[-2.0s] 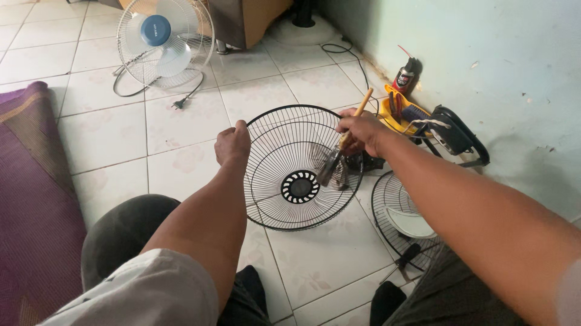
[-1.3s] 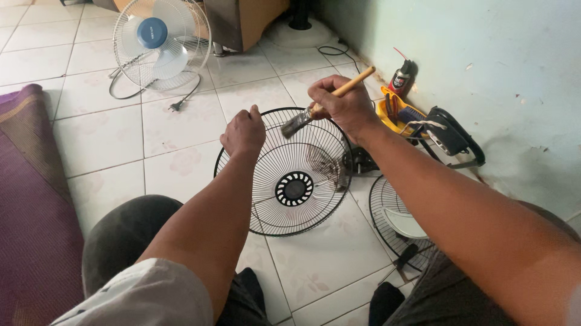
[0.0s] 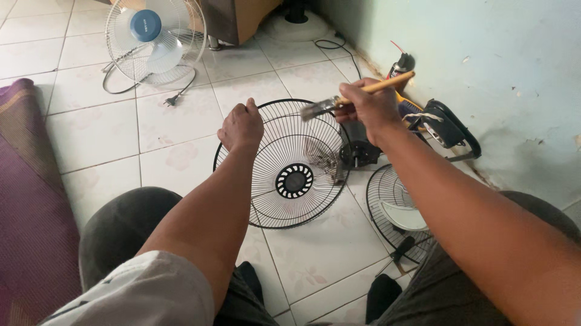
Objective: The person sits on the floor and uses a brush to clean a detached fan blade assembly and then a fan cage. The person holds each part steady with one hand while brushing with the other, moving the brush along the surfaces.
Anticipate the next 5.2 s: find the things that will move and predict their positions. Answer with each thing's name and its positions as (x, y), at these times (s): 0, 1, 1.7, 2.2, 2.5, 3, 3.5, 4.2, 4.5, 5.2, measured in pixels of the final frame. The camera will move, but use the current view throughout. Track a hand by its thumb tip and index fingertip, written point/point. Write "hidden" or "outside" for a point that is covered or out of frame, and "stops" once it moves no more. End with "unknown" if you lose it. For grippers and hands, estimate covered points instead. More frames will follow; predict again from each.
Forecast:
paintbrush with wooden handle: (356, 95) (362, 92) (368, 115) (351, 120) (358, 118) (356, 133) (348, 148) (352, 115) (365, 124) (379, 108)
left hand: (250, 100)/(250, 115) (250, 101)/(251, 117) (245, 103)/(246, 118) (242, 104)/(244, 120) (237, 106)/(241, 121) (244, 104)/(238, 123) (242, 104)/(238, 121) (249, 106)/(236, 125) (250, 107)/(239, 122) (251, 107)/(243, 119)
right hand: (343, 87)/(346, 94) (352, 82)/(354, 88) (358, 105)/(361, 111) (340, 111)/(342, 118) (346, 109)/(349, 115) (343, 127)/(344, 130) (334, 144)/(336, 148) (340, 107)/(341, 112) (355, 113)/(356, 117) (365, 101)/(368, 103)

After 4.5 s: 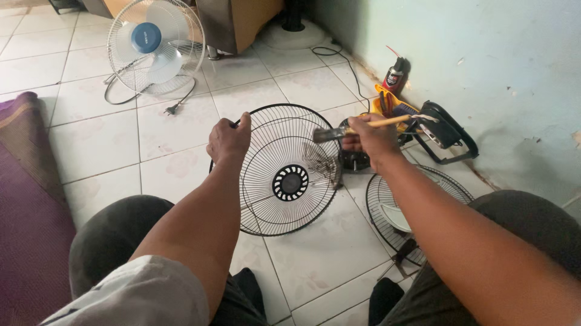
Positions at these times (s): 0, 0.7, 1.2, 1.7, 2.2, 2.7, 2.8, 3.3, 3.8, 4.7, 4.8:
black wire fan cage: (277, 170) (279, 171) (285, 157) (286, 162) (289, 159) (290, 159) (291, 159) (291, 159) (287, 163) stops
paintbrush with wooden handle: (360, 128) (374, 112) (361, 99) (346, 98) (350, 87) (367, 94) (366, 97) (381, 112) (363, 114) (369, 106) (366, 107)
left hand: (247, 114)/(237, 130) (248, 115)/(241, 126) (248, 109)/(238, 128) (249, 112)/(241, 125) (257, 108)/(244, 125) (271, 106)/(258, 116) (272, 107)/(262, 115) (266, 103)/(263, 106) (266, 105)/(258, 117) (256, 108)/(247, 125) (256, 108)/(246, 126)
right hand: (351, 117)/(352, 122) (360, 106)/(363, 107) (350, 93)/(351, 95) (336, 92)/(337, 96) (339, 82)/(340, 84) (351, 88)/(353, 91) (350, 91)/(351, 94) (368, 105)/(370, 111) (351, 110)/(352, 111) (361, 97)/(362, 101) (358, 100)/(360, 103)

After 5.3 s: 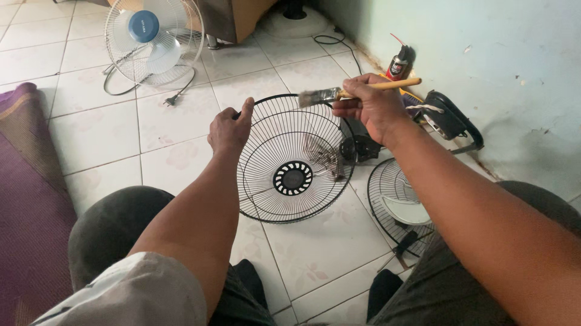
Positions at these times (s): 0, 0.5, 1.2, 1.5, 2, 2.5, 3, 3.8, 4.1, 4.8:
black wire fan cage: (288, 158) (290, 161) (287, 155) (278, 155) (277, 157) stops
paintbrush with wooden handle: (359, 91) (375, 87) (344, 109) (338, 103) (348, 99) (357, 106) (361, 116) (323, 129) (344, 134) (337, 123)
left hand: (250, 101)/(241, 121) (251, 102)/(242, 123) (260, 91)/(256, 108) (248, 91)/(245, 108) (246, 94)/(244, 110) (241, 94)/(239, 111) (237, 95)/(235, 111) (235, 99)/(235, 113) stops
right hand: (350, 84)/(351, 87) (370, 77)/(366, 82) (331, 94)/(329, 96) (320, 99)/(320, 96) (332, 96)/(332, 99) (342, 100)/(342, 103) (345, 109)/(347, 114) (309, 130)/(308, 132) (329, 131)/(331, 135) (321, 124)/(321, 126)

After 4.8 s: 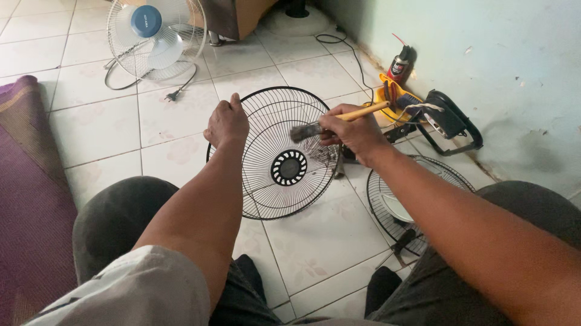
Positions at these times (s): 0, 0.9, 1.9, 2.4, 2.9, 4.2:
black wire fan cage: (275, 153) (277, 151) (288, 152) (285, 153) (281, 155) (287, 155)
paintbrush with wooden handle: (340, 120) (362, 109) (356, 78) (352, 88) (341, 96) (346, 88)
left hand: (235, 95)/(234, 110) (235, 94)/(235, 111) (250, 91)/(251, 109) (243, 93)/(245, 109) (241, 95)/(234, 117) (249, 88)/(249, 104)
right hand: (323, 120)/(323, 123) (346, 103)/(350, 107) (340, 69)/(345, 75) (336, 80)/(340, 86) (324, 94)/(328, 96) (328, 81)/(330, 88)

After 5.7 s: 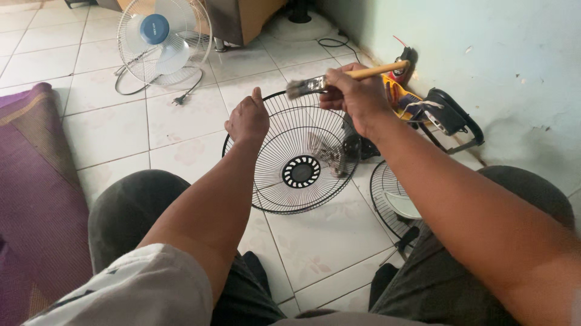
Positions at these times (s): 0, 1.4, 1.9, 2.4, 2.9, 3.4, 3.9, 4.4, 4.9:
paintbrush with wooden handle: (346, 78) (378, 84) (353, 89) (351, 88) (357, 96) (362, 104) (361, 111) (366, 106) (379, 102)
left hand: (256, 89)/(256, 105) (255, 90)/(256, 106) (253, 90)/(254, 106) (250, 88)/(253, 105) (247, 89)/(249, 105) (241, 90)/(245, 106) (238, 91)/(244, 108) (238, 90)/(243, 109) (254, 88)/(245, 109)
right hand: (332, 74)/(334, 77) (363, 78)/(366, 84) (337, 85)/(340, 91) (334, 87)/(337, 91) (339, 98)/(341, 100) (344, 104)/(346, 107) (342, 114)/(344, 115) (347, 108)/(349, 111) (361, 98)/(368, 100)

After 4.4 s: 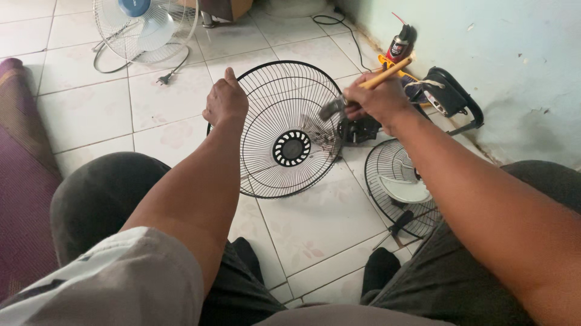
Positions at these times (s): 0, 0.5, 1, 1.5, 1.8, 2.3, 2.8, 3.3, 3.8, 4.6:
paintbrush with wooden handle: (365, 87) (379, 83) (377, 79) (386, 70) (363, 63) (375, 58) (392, 64) (391, 69) (376, 67) (382, 66)
left hand: (228, 70)/(234, 91) (245, 67)/(236, 90) (247, 72)/(240, 89) (253, 77)/(241, 92) (255, 78)/(246, 90) (260, 73)/(248, 87) (254, 72)/(244, 89) (251, 72)/(242, 88) (248, 75)/(241, 85) (254, 69)/(245, 82)
right hand: (345, 90)/(347, 92) (360, 78)/(367, 81) (360, 72)/(363, 77) (370, 64)/(372, 68) (350, 57)/(353, 60) (359, 50)/(362, 55) (377, 55)/(376, 61) (374, 62)/(373, 70) (358, 61)/(361, 67) (362, 60)/(367, 66)

